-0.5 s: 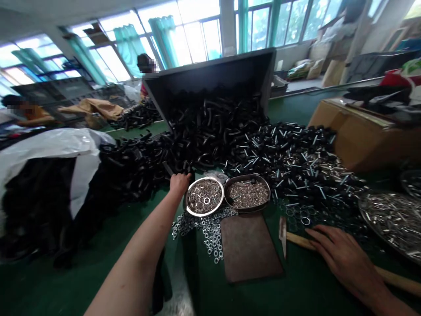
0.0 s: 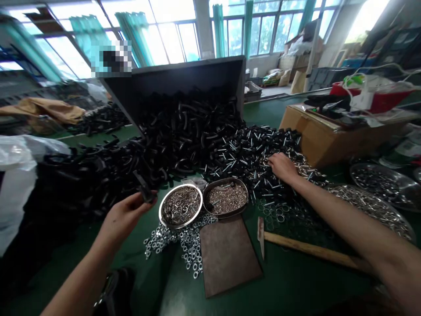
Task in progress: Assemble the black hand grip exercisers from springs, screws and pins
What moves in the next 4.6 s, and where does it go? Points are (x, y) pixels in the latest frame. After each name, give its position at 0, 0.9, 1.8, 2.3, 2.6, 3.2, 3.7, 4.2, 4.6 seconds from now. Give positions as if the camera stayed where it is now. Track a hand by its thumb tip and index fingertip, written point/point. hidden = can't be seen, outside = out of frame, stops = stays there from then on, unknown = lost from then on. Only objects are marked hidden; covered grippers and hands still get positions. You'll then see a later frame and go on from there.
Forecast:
straight black grip handle: (145, 188) (183, 259) (187, 290) outside outside outside (229, 308) outside (223, 308)
steel coil spring: hidden hidden (235, 295) (228, 295) (227, 296) (235, 276) (238, 277) (229, 282) (225, 263)
left hand: (154, 201)/(154, 195) (179, 269)/(184, 263) (204, 285)/(205, 273) (214, 295)/(210, 282) (214, 299)/(208, 292) (227, 297)/(228, 295) outside/(248, 298) (236, 311)/(234, 303) (212, 272)/(236, 286)

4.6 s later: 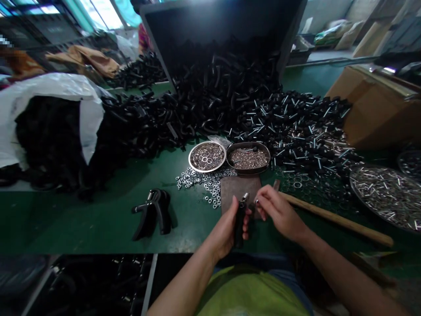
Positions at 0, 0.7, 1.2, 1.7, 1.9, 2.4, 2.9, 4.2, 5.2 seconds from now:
straight black grip handle: (240, 221) (233, 227) (230, 220) (228, 222) (230, 220) (229, 217) (225, 217) (235, 208) (235, 208)
steel coil spring: (245, 197) (242, 201) (224, 195) (225, 197) (223, 195) (224, 193) (219, 193) (242, 194) hidden
adjusting screw with black knob: hidden hidden hidden hidden (281, 167) (238, 205) (234, 206) (239, 212) (239, 212)
left hand: (235, 198)/(251, 213) (238, 207)/(245, 219) (226, 197)/(231, 205) (226, 200)/(231, 207) (225, 200)/(229, 205) (229, 200)/(230, 205) (224, 201)/(226, 208) (244, 222)/(235, 199) (243, 220)/(235, 200)
right hand: (260, 194)/(258, 199) (297, 167)/(290, 163) (291, 168)/(288, 165) (283, 168)/(279, 165) (276, 172)/(272, 164) (239, 202)/(243, 213) (237, 206)/(232, 197) (202, 167)/(199, 167) (240, 193)/(242, 196)

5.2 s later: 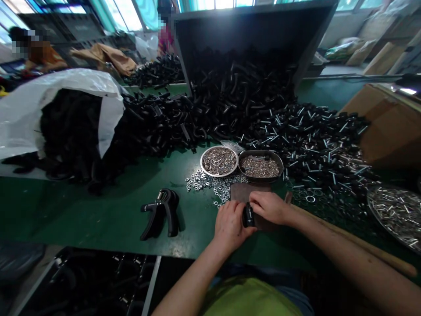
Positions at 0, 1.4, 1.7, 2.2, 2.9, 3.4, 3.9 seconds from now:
wooden-handled hammer: (342, 230) (342, 230) (342, 230) (342, 230) (346, 231) (308, 205) (303, 226)
straight black grip handle: (246, 217) (239, 206) (241, 215) (247, 219) (246, 212) stops
steel coil spring: hidden (254, 201) (247, 190) (251, 193) (258, 203) (257, 202) hidden
adjusting screw with black knob: (250, 222) hidden (237, 199) (240, 202) (251, 218) stops
left hand: (254, 230)/(246, 209) (255, 210)/(243, 194) (235, 194)/(241, 199) (238, 196)/(250, 202) (255, 227)/(249, 203) stops
right hand: (253, 203)/(254, 206) (265, 165)/(262, 166) (265, 170)/(263, 169) (252, 205)/(256, 204) (287, 207)/(283, 199) (307, 208)/(296, 198) (283, 216)/(274, 210)

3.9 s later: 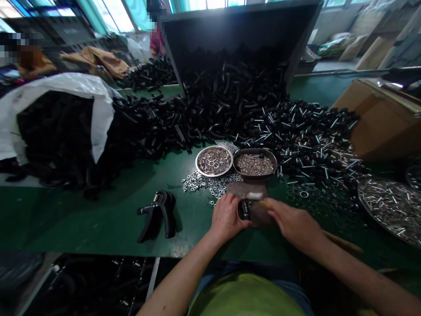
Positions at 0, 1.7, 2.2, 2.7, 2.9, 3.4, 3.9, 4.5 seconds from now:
wooden-handled hammer: (293, 220) (328, 221) stops
straight black grip handle: (241, 211) hidden (264, 219) (263, 235) (265, 240) (256, 234) (255, 249) (257, 247)
steel coil spring: hidden hidden (260, 194) (259, 195) (256, 199) (249, 205) (250, 212) (254, 218)
adjusting screw with black knob: (247, 216) hidden hidden hidden hidden (265, 222) hidden hidden
hooked black grip handle: hidden hidden (171, 157) (237, 203) (241, 210) (235, 214) (235, 222) (241, 230)
left hand: (250, 224)/(243, 203) (156, 144)/(151, 145) (177, 161)/(173, 162) (271, 227)/(257, 206) (275, 233)/(260, 205) (259, 231)/(237, 188) (256, 241)/(239, 203) (255, 241)/(246, 208)

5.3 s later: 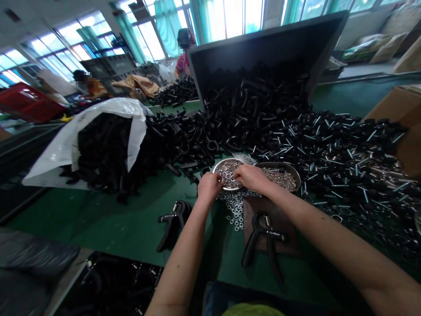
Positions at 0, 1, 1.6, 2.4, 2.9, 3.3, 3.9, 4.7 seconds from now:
wooden-handled hammer: (373, 260) (373, 260) (373, 260) (373, 260) (373, 260) (373, 260) (368, 255) (338, 269)
hooked black grip handle: (252, 240) (252, 240) (252, 240) (252, 241) (252, 241) (253, 241) (256, 232) (256, 233)
left hand: (222, 181)/(220, 179) (219, 180)/(219, 177) (229, 180)/(226, 180) (255, 220)/(254, 218) (258, 223)/(258, 224) (262, 227)/(263, 229) (260, 237)/(267, 230) (255, 242)/(258, 222)
right hand: (238, 179)/(236, 180) (248, 184)/(238, 181) (277, 213)/(275, 214) (270, 212)/(268, 214) (269, 212)/(267, 213) (269, 215)/(267, 215) (333, 235)/(339, 233) (308, 255)/(296, 234)

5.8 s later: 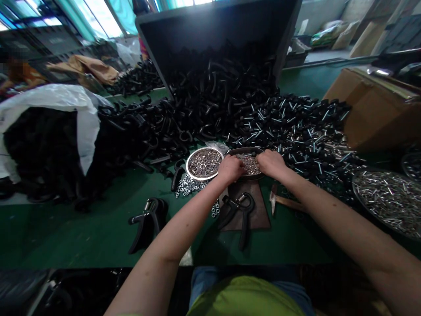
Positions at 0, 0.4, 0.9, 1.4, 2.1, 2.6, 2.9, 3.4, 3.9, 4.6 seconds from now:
wooden-handled hammer: (306, 209) (306, 209) (306, 209) (306, 209) (315, 219) (277, 205) (284, 200) (286, 230) (276, 232) (293, 209)
straight black grip handle: (228, 215) (228, 215) (228, 215) (225, 218) (227, 220) (227, 219) (228, 219) (230, 214) (227, 214) (132, 227)
hooked black grip handle: (247, 221) (247, 221) (247, 221) (245, 222) (245, 220) (247, 219) (248, 218) (247, 218) (245, 220) (150, 217)
left hand: (245, 170)/(244, 169) (246, 165)/(245, 165) (235, 201)/(231, 200) (229, 213)/(227, 213) (242, 210)/(241, 209) (242, 209)/(240, 207) (243, 208)/(240, 207) (231, 221)/(230, 218) (230, 220)/(227, 218) (146, 199)/(142, 201)
right hand: (258, 163)/(259, 164) (258, 164)/(256, 165) (250, 195)/(249, 195) (247, 193)/(246, 195) (293, 209)/(297, 204) (283, 203)/(273, 189) (281, 201)/(271, 188) (286, 222)/(274, 210) (278, 219)/(270, 207) (295, 211)/(291, 196)

